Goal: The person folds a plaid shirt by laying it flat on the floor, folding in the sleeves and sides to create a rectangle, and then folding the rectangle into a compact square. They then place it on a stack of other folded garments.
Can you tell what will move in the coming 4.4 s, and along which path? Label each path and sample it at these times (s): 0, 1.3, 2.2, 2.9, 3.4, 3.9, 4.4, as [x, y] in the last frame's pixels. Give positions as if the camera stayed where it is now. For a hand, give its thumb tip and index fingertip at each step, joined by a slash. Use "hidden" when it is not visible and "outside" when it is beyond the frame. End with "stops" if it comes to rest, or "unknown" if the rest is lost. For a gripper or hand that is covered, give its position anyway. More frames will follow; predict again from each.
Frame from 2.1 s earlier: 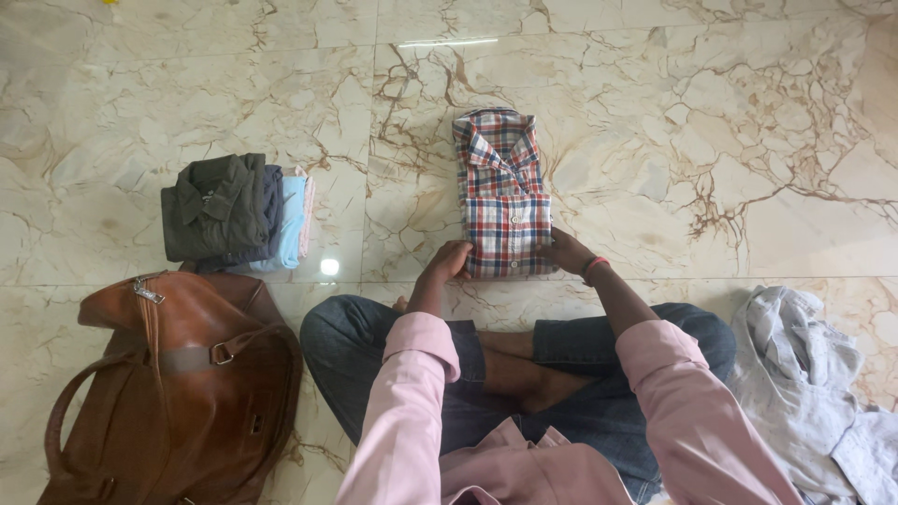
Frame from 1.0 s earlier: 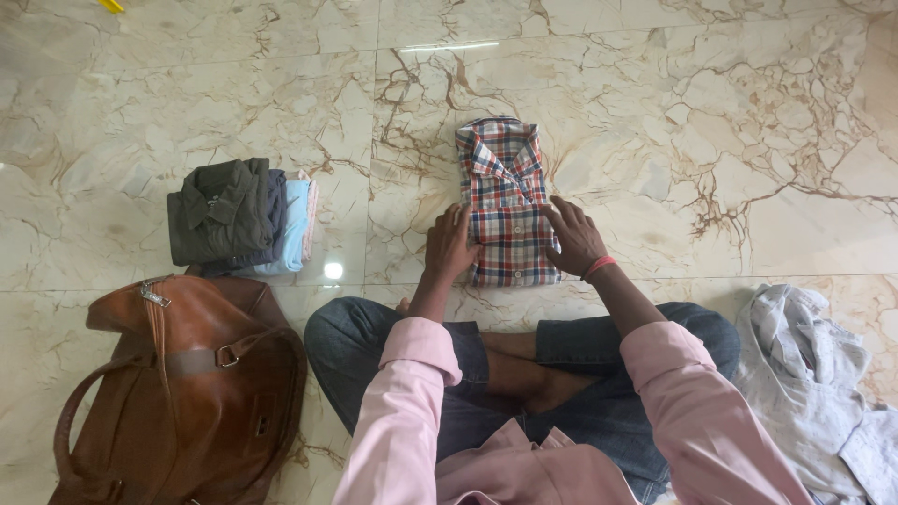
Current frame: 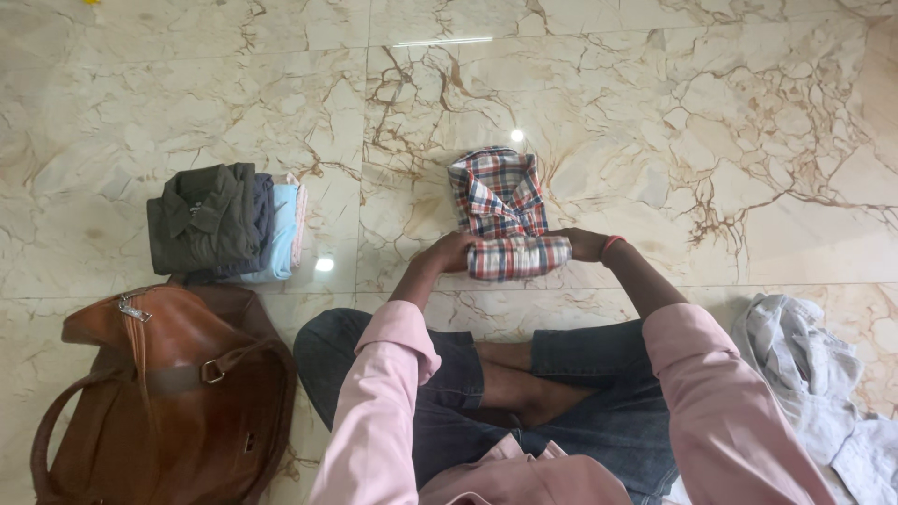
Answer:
red, blue and white plaid shirt: [505, 220] [509, 226] [506, 228] [507, 231] [519, 198] [405, 164] [331, 190]
left hand: [480, 254]/[486, 241] [488, 221]/[473, 192] [499, 247]/[487, 205] [243, 240]/[148, 211] [245, 242]/[181, 208] [263, 204]/[206, 172] [301, 203]/[298, 184]
right hand: [552, 250]/[538, 239] [529, 219]/[547, 193] [499, 240]/[509, 204] [487, 270]/[472, 229] [494, 232]/[487, 192] [430, 167]/[433, 145] [390, 219]/[371, 198]

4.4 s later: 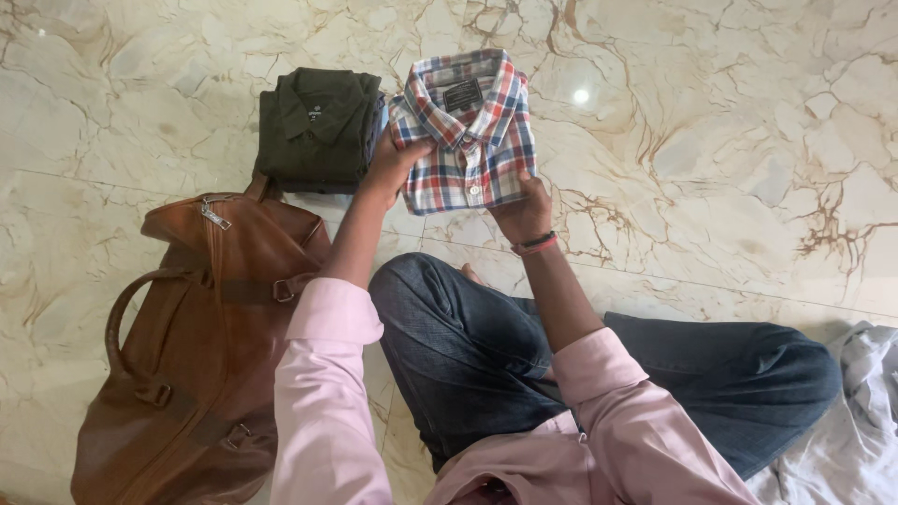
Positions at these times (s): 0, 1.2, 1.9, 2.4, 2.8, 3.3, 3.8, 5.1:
red, blue and white plaid shirt: [464, 135] [443, 174] stops
dark olive folded shirt: [317, 126] [318, 126] [318, 134] [315, 128] [317, 121] [310, 91] [239, 59] [447, 144]
left hand: [429, 143]/[424, 122] [364, 161]/[318, 128] [355, 160]/[319, 133] [366, 179]/[317, 128] [340, 159]/[313, 125] [304, 125]/[295, 112] [308, 42]/[295, 23] [478, 172]/[485, 145]
right hand: [525, 175]/[504, 150] [545, 207]/[565, 177] [546, 264]/[557, 232] [539, 254]/[559, 218] [601, 221]/[648, 200] [587, 228]/[623, 207] [586, 226]/[615, 209] [580, 231]/[599, 217]

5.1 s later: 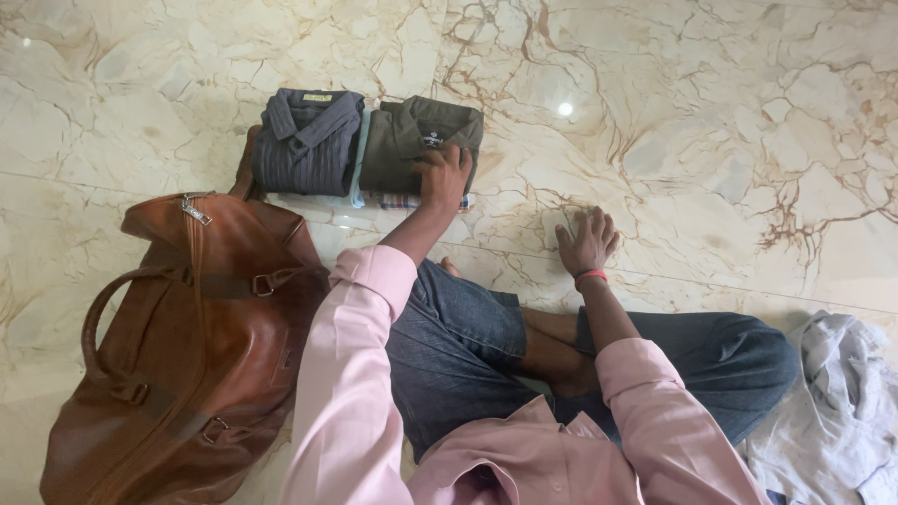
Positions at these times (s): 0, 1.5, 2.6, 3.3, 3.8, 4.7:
dark olive folded shirt: [422, 144] [390, 140] [372, 136] stops
left hand: [455, 172]/[461, 146] [428, 197]/[409, 149] [361, 201]/[344, 176] [392, 190]/[354, 133] [379, 189]/[338, 138] [431, 276]/[423, 239]
right hand: [558, 230]/[577, 215] [635, 254]/[639, 238] [667, 485]/[698, 481] [547, 254]/[562, 205] [693, 271]/[715, 232] [875, 473]/outside

